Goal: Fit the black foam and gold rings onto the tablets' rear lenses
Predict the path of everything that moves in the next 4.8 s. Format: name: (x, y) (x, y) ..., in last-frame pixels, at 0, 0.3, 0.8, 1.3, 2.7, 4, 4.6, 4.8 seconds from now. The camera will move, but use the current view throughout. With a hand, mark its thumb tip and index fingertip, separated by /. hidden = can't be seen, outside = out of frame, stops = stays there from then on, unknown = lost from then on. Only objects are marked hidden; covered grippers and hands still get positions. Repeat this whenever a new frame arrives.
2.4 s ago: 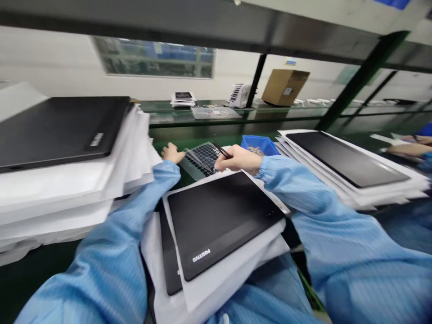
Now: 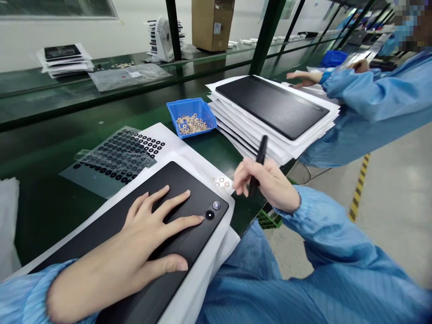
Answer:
black tweezers: (258, 166) (254, 187) (248, 184) (216, 117) (200, 157) hidden (193, 129) (221, 159)
black Positivo tablet shell: (135, 248) (135, 248) (135, 248) (135, 248) (153, 247) (140, 261) stops
left hand: (181, 253)/(199, 220) (184, 251)/(201, 219) (183, 252)/(203, 219) (188, 258)/(202, 219) (162, 193)/(148, 169) (67, 159)/(63, 160) (74, 173)/(66, 171) (75, 170)/(67, 164)
right hand: (237, 160)/(235, 189) (242, 197)/(235, 193) (236, 196)/(235, 192) (194, 126)/(200, 127) (183, 181)/(200, 172) unknown

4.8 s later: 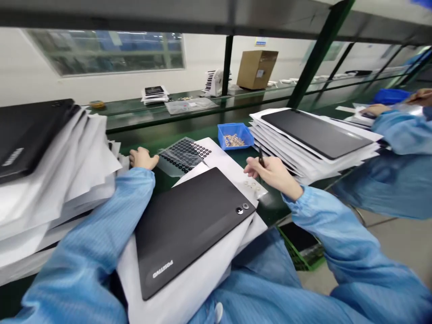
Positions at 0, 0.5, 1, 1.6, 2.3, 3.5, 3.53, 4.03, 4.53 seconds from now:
black tweezers: (261, 162) (270, 169) (270, 170) (277, 193) (275, 191) (289, 201) (289, 201) (289, 206) (259, 118)
left hand: (160, 156)/(155, 152) (241, 201)/(238, 194) (245, 196)/(240, 193) (225, 210)/(240, 207) (222, 211)/(246, 213) (233, 212)/(248, 207) (233, 212)/(248, 208) (238, 216)/(245, 201) (237, 221)/(240, 202)
right hand: (244, 158)/(247, 175) (252, 168)/(257, 173) (253, 166)/(257, 176) (265, 187)/(267, 197) (263, 188)/(266, 196) (270, 198)/(273, 198) (270, 198)/(273, 198) (265, 200)/(269, 202) (247, 120)/(251, 123)

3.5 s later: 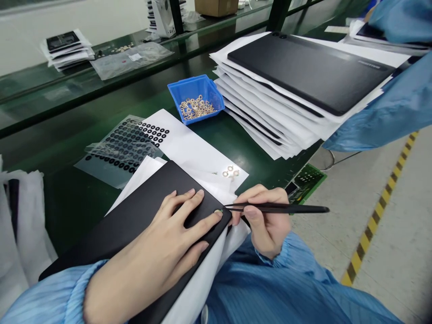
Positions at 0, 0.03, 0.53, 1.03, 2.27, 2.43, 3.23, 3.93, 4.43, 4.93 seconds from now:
black tweezers: (277, 208) (276, 208) (277, 217) (214, 56) (134, 75) (76, 127) (73, 145) (53, 130) (222, 183) (221, 185)
clear sheet of black rings: (123, 148) (123, 148) (123, 148) (123, 148) (132, 152) (133, 152) (130, 154) (127, 156) (106, 155) (106, 155)
black lens ring: hidden hidden hidden hidden hidden hidden hidden hidden (213, 225) (217, 217)
left hand: (199, 234)/(222, 214) (199, 234)/(222, 214) (206, 238)/(217, 207) (207, 240)/(211, 207) unknown
right hand: (248, 205)/(252, 205) (248, 205)/(252, 205) (241, 210)/(246, 212) (195, 67)/(203, 71) (142, 99)/(145, 97) (97, 139)/(98, 137) (80, 157)/(88, 149) (74, 152)/(82, 154) (219, 219)/(225, 216) (219, 215)/(227, 215)

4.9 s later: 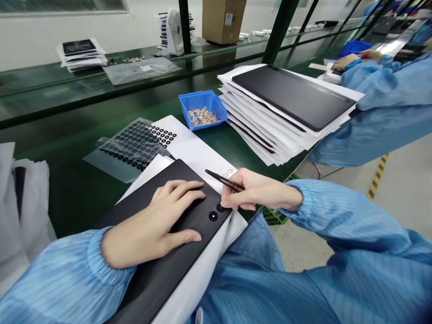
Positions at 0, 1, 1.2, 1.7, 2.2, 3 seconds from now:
black tweezers: (225, 181) (223, 183) (230, 167) (219, 167) (220, 161) (238, 192)
black Positivo tablet shell: (159, 238) (159, 238) (163, 244) (168, 221) (159, 257) (144, 239)
white foam wrapping sheet: (196, 270) (196, 270) (196, 270) (190, 244) (189, 284) (165, 317)
black lens ring: (221, 207) (221, 208) (228, 218) (228, 218) (228, 218) (222, 206)
left hand: (202, 232)/(206, 200) (202, 230)/(206, 200) (190, 201)/(185, 182) unknown
right hand: (222, 206)/(229, 207) (216, 209)/(232, 196) (218, 186)/(229, 185) (213, 187)/(226, 185) (211, 179)/(215, 178) (220, 210)/(229, 209)

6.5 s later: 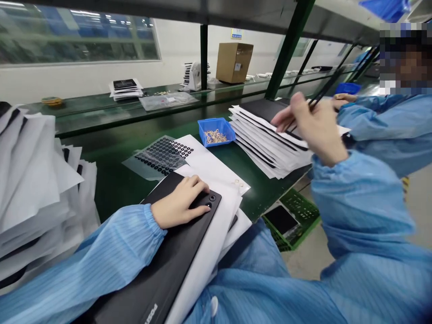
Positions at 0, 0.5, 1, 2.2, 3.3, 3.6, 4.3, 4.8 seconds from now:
black tweezers: (304, 112) (260, 167) (258, 166) (234, 185) (234, 186) (241, 189) (248, 195) (243, 197)
black Positivo tablet shell: (162, 252) (172, 235) stops
gold ring: hidden hidden (239, 183) (212, 205) stops
left hand: (208, 205)/(208, 197) (206, 206)/(209, 188) (218, 202)/(219, 193) (207, 237)/(215, 196) (205, 237)/(217, 194) (203, 236)/(215, 199) (207, 234)/(214, 208) (207, 237)/(208, 203)
right hand: (290, 92)/(271, 125) (246, 164)/(247, 170) (242, 163)/(247, 171) (222, 184)/(225, 194) (222, 185)/(226, 196) (223, 192)/(226, 196) (227, 199)/(229, 197) (228, 202)/(230, 204)

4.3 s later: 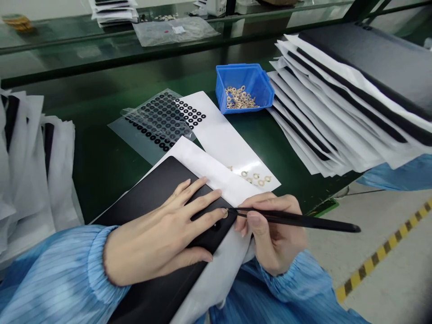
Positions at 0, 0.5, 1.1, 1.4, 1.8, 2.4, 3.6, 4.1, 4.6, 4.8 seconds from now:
black tweezers: (294, 219) (287, 224) (254, 55) (204, 74) (172, 121) (158, 108) (145, 124) (158, 105) (241, 182) (233, 181)
clear sheet of black rings: (158, 122) (158, 122) (161, 125) (162, 125) (152, 125) (143, 118) (147, 118) (144, 123) (141, 129) (141, 129)
black lens ring: hidden hidden hidden hidden hidden hidden hidden (149, 132) (225, 210) (224, 209)
left hand: (212, 253)/(226, 212) (212, 258)/(218, 206) (135, 123)/(136, 130) (123, 129)/(115, 126) (122, 138)/(119, 136) (125, 128)/(138, 136) (151, 133)/(157, 135) unknown
right hand: (250, 211)/(256, 212) (255, 224)/(257, 228) (244, 63)/(240, 60) (198, 85)/(199, 91) (170, 137)/(172, 135) (153, 123)/(157, 124) (154, 140)/(154, 146) (154, 130)/(159, 134) (231, 209)/(236, 212) (225, 205)/(231, 210)

